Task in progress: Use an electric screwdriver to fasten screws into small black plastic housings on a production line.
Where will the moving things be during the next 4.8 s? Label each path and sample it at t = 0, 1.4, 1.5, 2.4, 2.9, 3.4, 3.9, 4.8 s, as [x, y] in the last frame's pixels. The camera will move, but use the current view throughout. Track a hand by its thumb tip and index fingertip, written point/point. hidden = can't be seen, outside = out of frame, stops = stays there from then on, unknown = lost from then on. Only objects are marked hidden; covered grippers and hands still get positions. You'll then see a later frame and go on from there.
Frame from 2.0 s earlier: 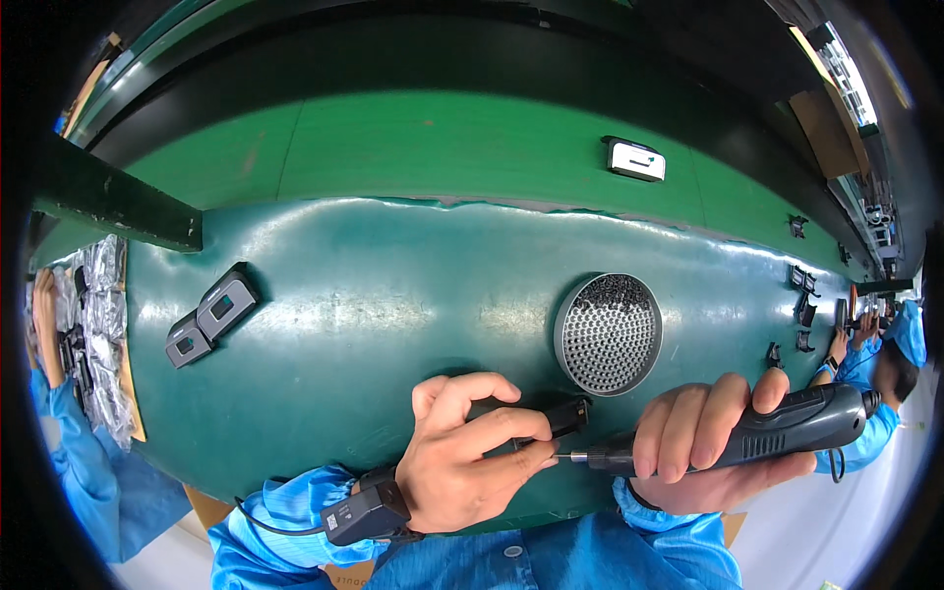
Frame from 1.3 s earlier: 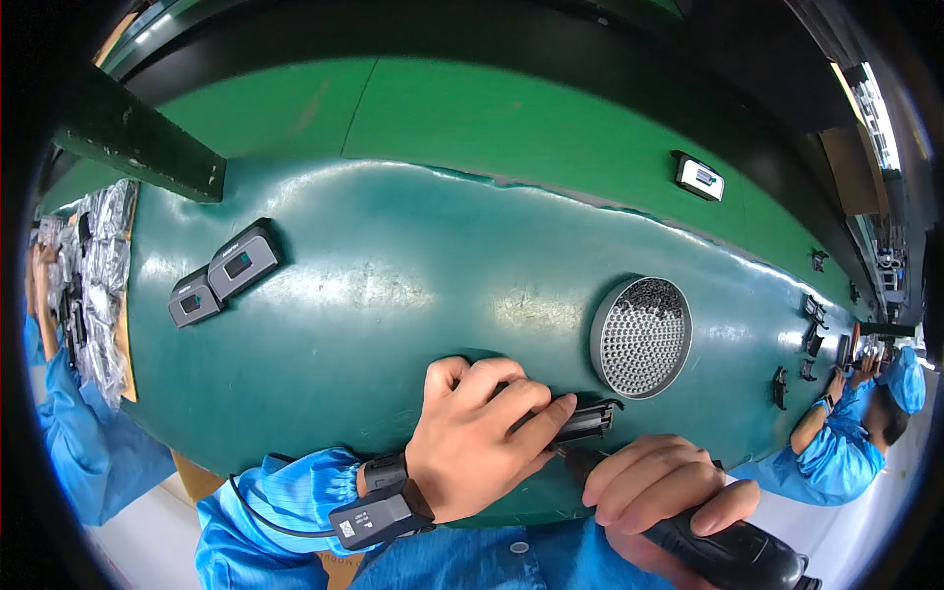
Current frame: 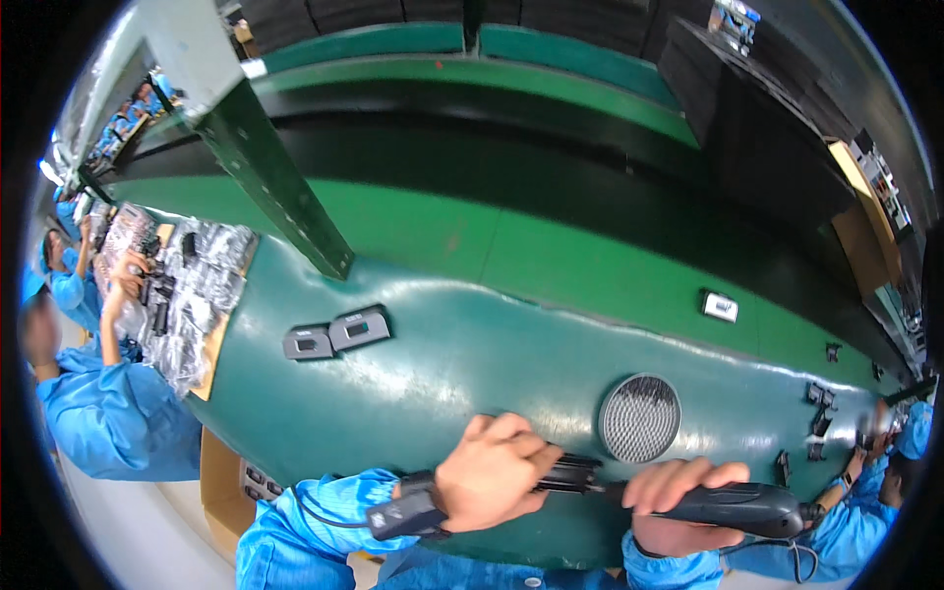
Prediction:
black electric screwdriver: [708, 504] [752, 465] [749, 457] [736, 438] [726, 449] [703, 498] [694, 498] [726, 438]
black plastic housing: [558, 472] [721, 308] stops
black plastic housing: [358, 327] [578, 473] [581, 474] [575, 468] stops
left hand: [542, 493]/[563, 449] [567, 512]/[610, 492] [572, 510]/[607, 491] [564, 491]/[579, 472] [562, 491]/[579, 473] [569, 485]/[575, 472] [568, 486]/[575, 472] [554, 492]/[581, 451]
right hand: [737, 541]/[714, 476] [762, 499]/[752, 431] [766, 498]/[763, 424] [770, 479]/[761, 409] [726, 507]/[733, 425] [717, 554]/[721, 483] [700, 552]/[702, 480] [756, 493]/[746, 402]

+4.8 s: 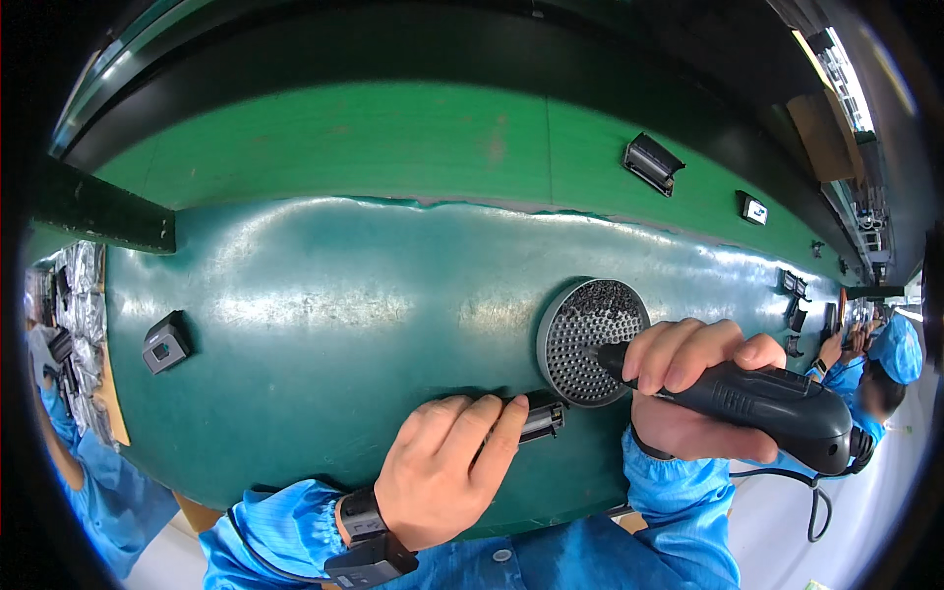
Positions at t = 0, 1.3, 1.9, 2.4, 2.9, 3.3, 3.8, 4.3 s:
black electric screwdriver: [730, 395] [684, 492] [684, 488] [734, 385] [730, 387] [740, 458] [649, 517] [644, 517]
right hand: [769, 475]/[761, 345] [685, 576]/[706, 477] [673, 560]/[678, 461] [776, 466]/[771, 341] [774, 469]/[765, 344] [787, 544]/[811, 433] outside/[665, 506] outside/[674, 508]

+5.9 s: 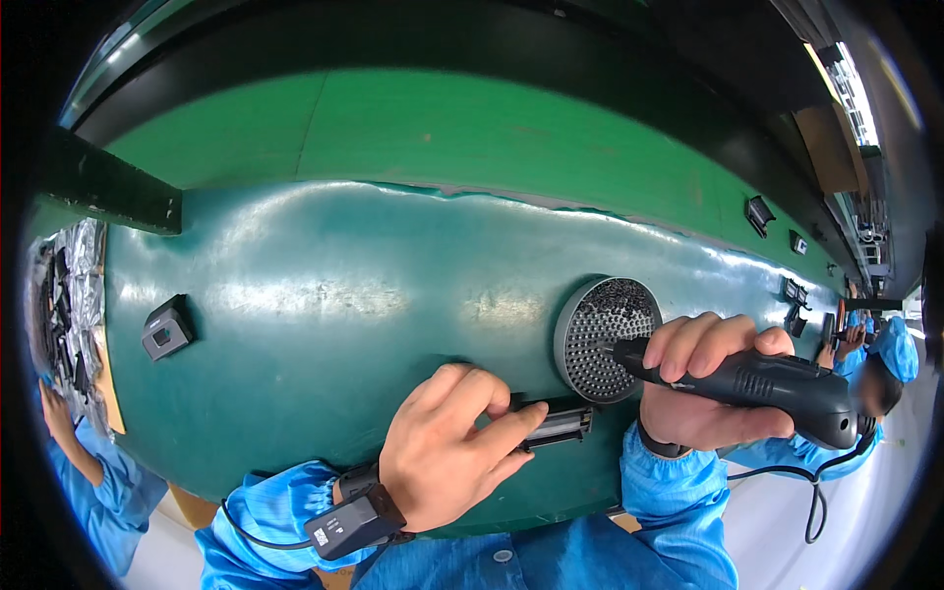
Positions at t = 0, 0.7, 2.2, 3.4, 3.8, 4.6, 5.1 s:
black electric screwdriver: [737, 381] [671, 503] [769, 328] [772, 343] [767, 401] [743, 397] [716, 481]
black plastic housing: [543, 423] [544, 420] [491, 154] [617, 133] stops
black plastic housing: [167, 327] [167, 327] [167, 327] [424, 341] [488, 393] [521, 404] [519, 404]
left hand: [517, 460]/[536, 416] [511, 458]/[540, 411] [416, 193]/[406, 122] [400, 370]/[449, 329] [502, 450]/[533, 389] [499, 440]/[536, 408] [498, 442]/[538, 409]
right hand: [785, 453]/[774, 332] [698, 580]/[697, 480] [812, 338]/[788, 297] [801, 356]/[767, 304] [792, 440]/[775, 359] [761, 463]/[763, 351] [748, 544]/[757, 456]

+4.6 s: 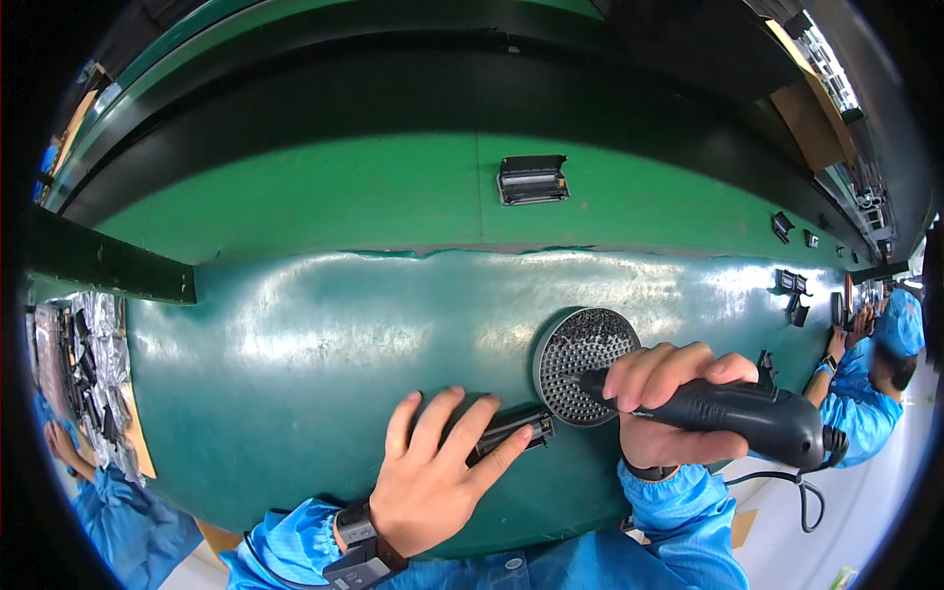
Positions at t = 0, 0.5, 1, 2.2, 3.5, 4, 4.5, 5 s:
black electric screwdriver: [708, 409] [683, 494] [677, 493] [662, 496] [690, 399] [684, 501] [658, 486] [646, 505]
left hand: [490, 467]/[519, 437] [490, 470]/[521, 437] [491, 467]/[519, 438] [486, 463]/[516, 435] [485, 471]/[489, 423] [488, 468]/[491, 424] unknown
right hand: [736, 471]/[725, 360] [724, 555]/[723, 467] [692, 558]/[694, 468] [667, 570]/[675, 474] [734, 479]/[711, 341] outside/[733, 498] [673, 567]/[682, 464] [628, 575]/[645, 473]

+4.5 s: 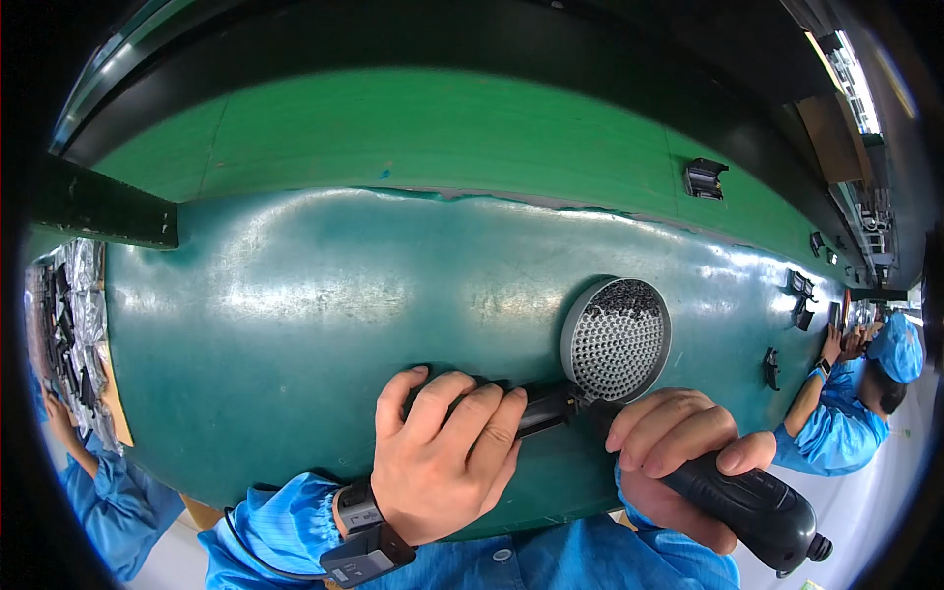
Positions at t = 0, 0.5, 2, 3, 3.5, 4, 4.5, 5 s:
black electric screwdriver: [708, 478] [697, 497] [653, 517] [730, 477] [739, 404] [730, 390] [736, 435] [651, 527]
black plastic housing: [526, 411] [526, 411] [516, 417] [516, 420] [529, 413] [524, 412] [514, 415] [502, 414]
right hand: [713, 561]/[738, 456] [669, 569]/[701, 464] outside/[686, 502] [766, 573]/[794, 453] [759, 489]/[760, 346] [753, 484]/[741, 329] [762, 534]/[780, 391] outside/[680, 499]

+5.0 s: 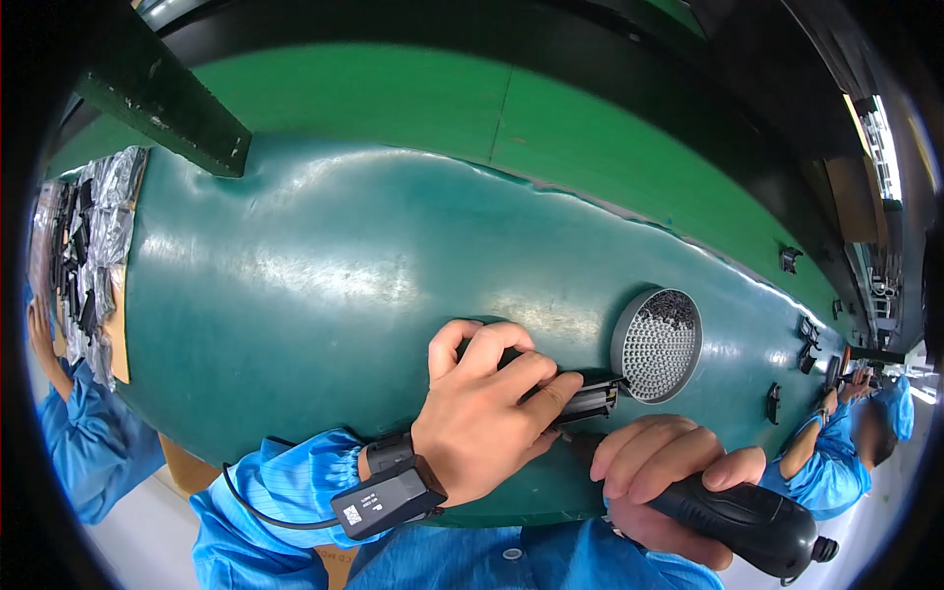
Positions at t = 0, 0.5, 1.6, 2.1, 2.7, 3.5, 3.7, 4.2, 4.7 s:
black electric screwdriver: [696, 501] [677, 518] [809, 422] [782, 465] [782, 463] [776, 457] [769, 453] [749, 516] [715, 514]
black plastic housing: [565, 395] [563, 396] hidden [708, 156] stops
black plastic housing: [773, 403] [773, 403] hidden [787, 416] [673, 443] [568, 417] [561, 419] [570, 435] [566, 445]
left hand: [538, 439]/[571, 385] [539, 434]/[571, 383] [619, 128]/[629, 66] [751, 399]/[761, 389] [599, 445]/[643, 419] [554, 464]/[583, 372] [543, 447]/[581, 373] [557, 465]/[605, 402] [558, 468]/[566, 454]
right hand: [713, 576]/[725, 474] outside/[682, 486] [816, 449]/[813, 389] [781, 500]/[798, 468] [791, 498]/[807, 461] [797, 511]/[805, 436] [798, 507]/[805, 429] [768, 564]/[789, 524] [717, 551]/[725, 544]

